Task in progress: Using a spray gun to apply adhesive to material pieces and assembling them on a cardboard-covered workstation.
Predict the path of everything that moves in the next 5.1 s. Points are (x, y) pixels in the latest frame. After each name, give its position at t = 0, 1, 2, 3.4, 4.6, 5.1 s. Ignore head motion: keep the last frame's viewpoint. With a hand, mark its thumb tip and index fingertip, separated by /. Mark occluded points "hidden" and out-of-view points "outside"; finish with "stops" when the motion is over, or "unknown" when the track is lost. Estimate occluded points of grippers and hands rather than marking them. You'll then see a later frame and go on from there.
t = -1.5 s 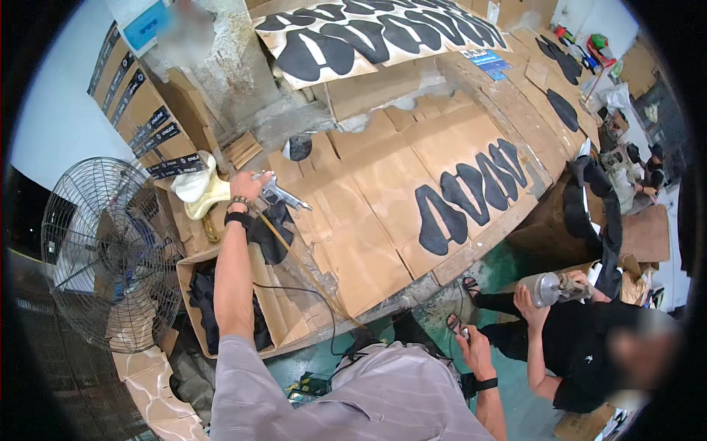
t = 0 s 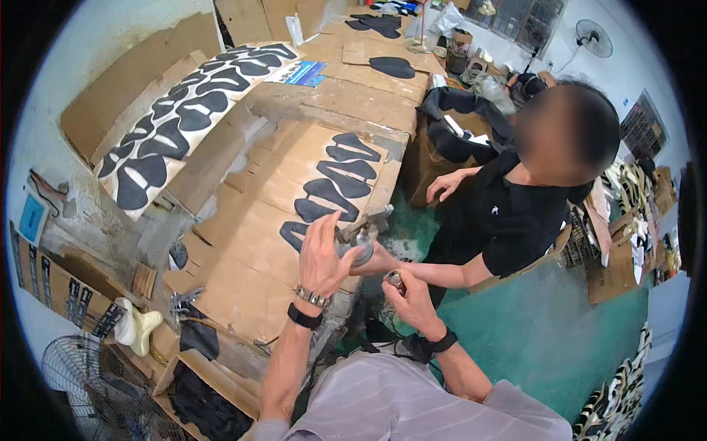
spray gun with metal canister: (358, 245) (288, 256) (287, 307) (295, 303) stops
air hose with metal coupler: (394, 280) (376, 269) (306, 290) (310, 286) (304, 283) (302, 281)
left hand: (355, 249)/(337, 217) (283, 258)/(268, 242) (283, 316)/(274, 303) (300, 318)/(266, 305) stops
right hand: (385, 288)/(389, 284) (362, 273)/(366, 273) (298, 300)/(294, 286) (301, 296)/(297, 286) (290, 295)/(295, 291) (289, 290)/(299, 292)

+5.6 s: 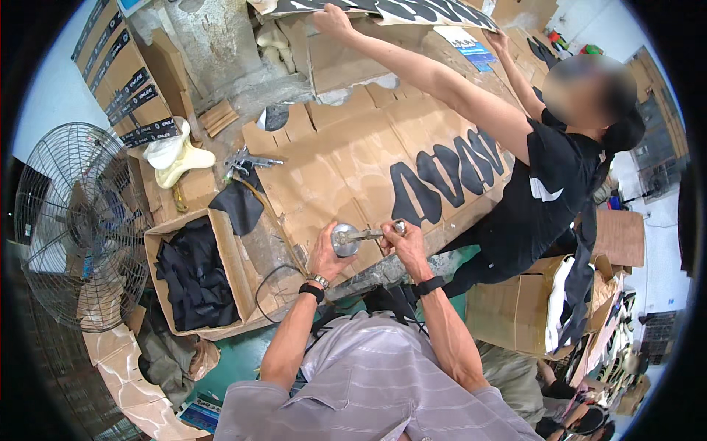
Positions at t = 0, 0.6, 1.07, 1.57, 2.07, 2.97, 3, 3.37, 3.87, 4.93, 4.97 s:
spray gun with metal canister: (350, 238) (352, 237) (337, 251) (325, 257) (317, 255) (352, 252) (343, 253) (341, 251) (336, 250) (349, 231) (348, 232)
air hose with metal coupler: (399, 227) (398, 226) (380, 247) (359, 251) (407, 280) (441, 300) (436, 287) hidden hidden hidden hidden
left hand: (355, 258)/(333, 223) (354, 256)/(334, 223) (342, 269)/(322, 234) (332, 275)/(314, 243) (327, 276)/(312, 243) (353, 269)/(335, 234) (351, 269)/(332, 235) (349, 270)/(317, 229) (158, 362)/(145, 376) (171, 382)/(169, 388) (173, 384)/(171, 389)
right hand: (384, 226)/(384, 232) (383, 228)/(384, 233) (366, 248)/(369, 253) (351, 250)/(357, 252) (404, 284)/(409, 284) (428, 302)/(432, 295) (429, 295)/(431, 286) (381, 260)/(371, 247) (377, 241)/(378, 238) (387, 225)/(396, 213) (387, 226)/(396, 214)

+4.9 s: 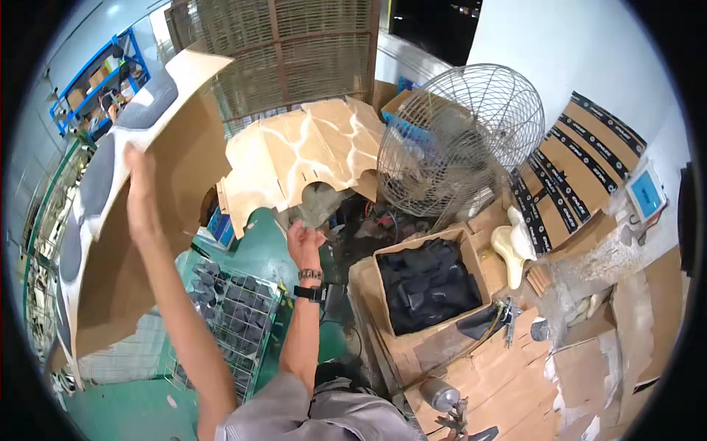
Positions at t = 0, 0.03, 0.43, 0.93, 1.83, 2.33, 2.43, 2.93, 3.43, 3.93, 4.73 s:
left hand: (313, 225)/(302, 217) (310, 226)/(300, 219) (343, 219)/(338, 212) (366, 212)/(359, 203) (383, 221)/(378, 213) (391, 244)/(388, 236) (394, 253)/(392, 245) (449, 341)/(452, 335) (460, 375)/(468, 369) (443, 407)/(463, 400) (417, 416)/(455, 401)
right hand: (450, 428)/(459, 433) (449, 429)/(457, 433) (445, 428)/(451, 432) (441, 434)/(443, 437) (442, 429)/(445, 437) (442, 433)/(441, 436) (438, 433)/(440, 436) (440, 430)/(449, 429) (438, 426)/(446, 423) (436, 426)/(446, 422) (439, 417)/(446, 415)

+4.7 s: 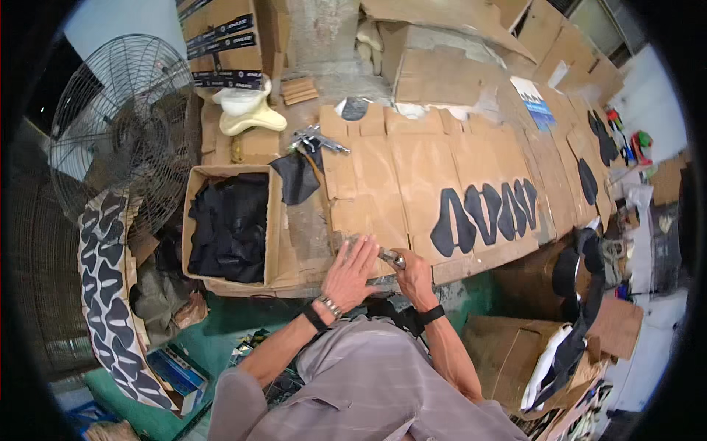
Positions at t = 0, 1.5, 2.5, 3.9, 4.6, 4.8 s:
spray gun with metal canister: (381, 257) (385, 247) (382, 258) (360, 261) (378, 240) (372, 242)
black fabric scrap: (297, 175) (305, 197) (390, 236) (319, 236) (326, 244) (315, 253)
air hose with metal coupler: (399, 262) (426, 256) (405, 266) (382, 289) (414, 247) (408, 256)
left hand: (376, 288)/(372, 245) (296, 212)/(295, 206) (388, 225)/(382, 229) (310, 207)/(318, 223) (313, 218)/(315, 217) (299, 234)/(298, 227)
right hand: (391, 261)/(393, 252) (416, 253)/(421, 248) (409, 271)/(407, 258) (387, 291)/(378, 267) (405, 244)/(412, 243) (396, 251)/(404, 245)

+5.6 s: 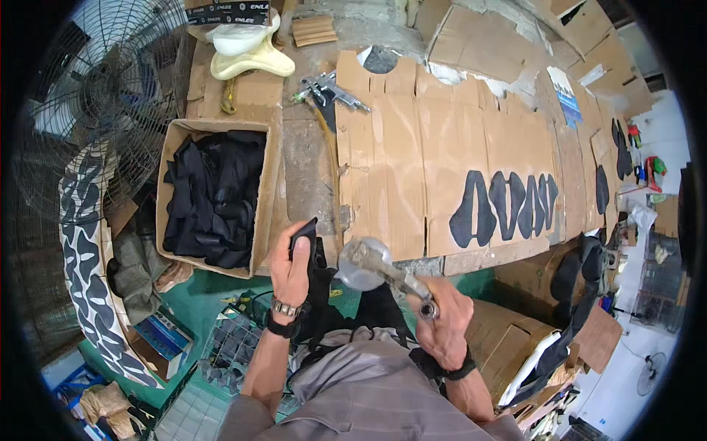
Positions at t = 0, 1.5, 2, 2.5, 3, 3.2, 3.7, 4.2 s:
spray gun with metal canister: (370, 267) (383, 231) (379, 233) (378, 233) (376, 235) (374, 237) (377, 241) (376, 247)
black fabric scrap: (315, 254) (357, 254) (347, 266) (367, 253) (375, 252) (372, 298) (360, 217) (386, 234)
air hose with metal coupler: (428, 310) (415, 264) (407, 268) (404, 266) (410, 269) (410, 267) (410, 271) (407, 283)
left hand: (302, 237)/(306, 227) (354, 258)/(355, 247) (345, 249)/(338, 238) (360, 258)/(362, 243) (376, 264)/(378, 249) (371, 293)/(376, 285) (385, 227)/(394, 222) (382, 248)/(390, 247)
right hand: (412, 296)/(416, 285) (414, 259)/(414, 248) (412, 269)/(409, 251) (410, 271)/(407, 251) (413, 272)/(410, 255) (409, 266)/(411, 253) (411, 271)/(410, 257) (409, 281)/(409, 266)

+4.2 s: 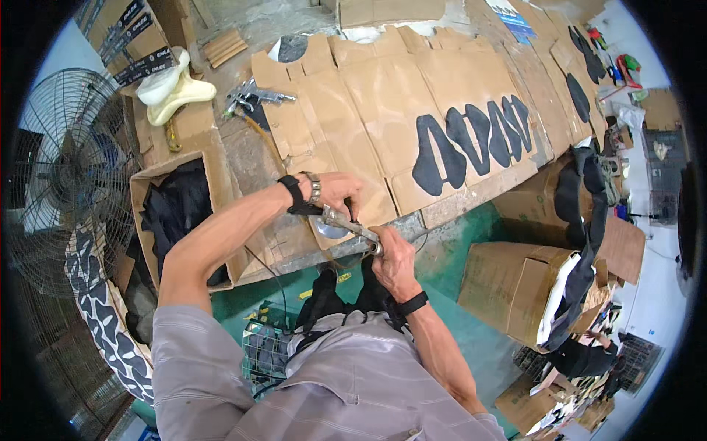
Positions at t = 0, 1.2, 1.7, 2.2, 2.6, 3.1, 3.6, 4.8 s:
spray gun with metal canister: (335, 223) (349, 207) (366, 221) (378, 226) (375, 218) (389, 229) (382, 229) (366, 218)
black fabric scrap: (346, 206) (336, 207) (335, 241) (397, 218) (397, 225) (383, 223) (386, 211) (233, 117)
air hose with metal coupler: (377, 248) (383, 228) (423, 248) (432, 250) (425, 247) (422, 254) (419, 254) (429, 251)
left hand: (346, 221)/(354, 217) (322, 172)/(329, 176) (309, 212)/(318, 203) (371, 213)/(374, 193) (379, 186)/(376, 190) (371, 207)/(371, 202) (375, 205)/(361, 201) (374, 244)/(372, 219)
right hand: (379, 246)/(373, 231) (378, 225)/(378, 214) (408, 242)/(409, 234) (414, 243)/(415, 234) (407, 240)/(413, 238) (406, 248)/(409, 240) (407, 249)/(407, 239) (412, 248)/(417, 242)

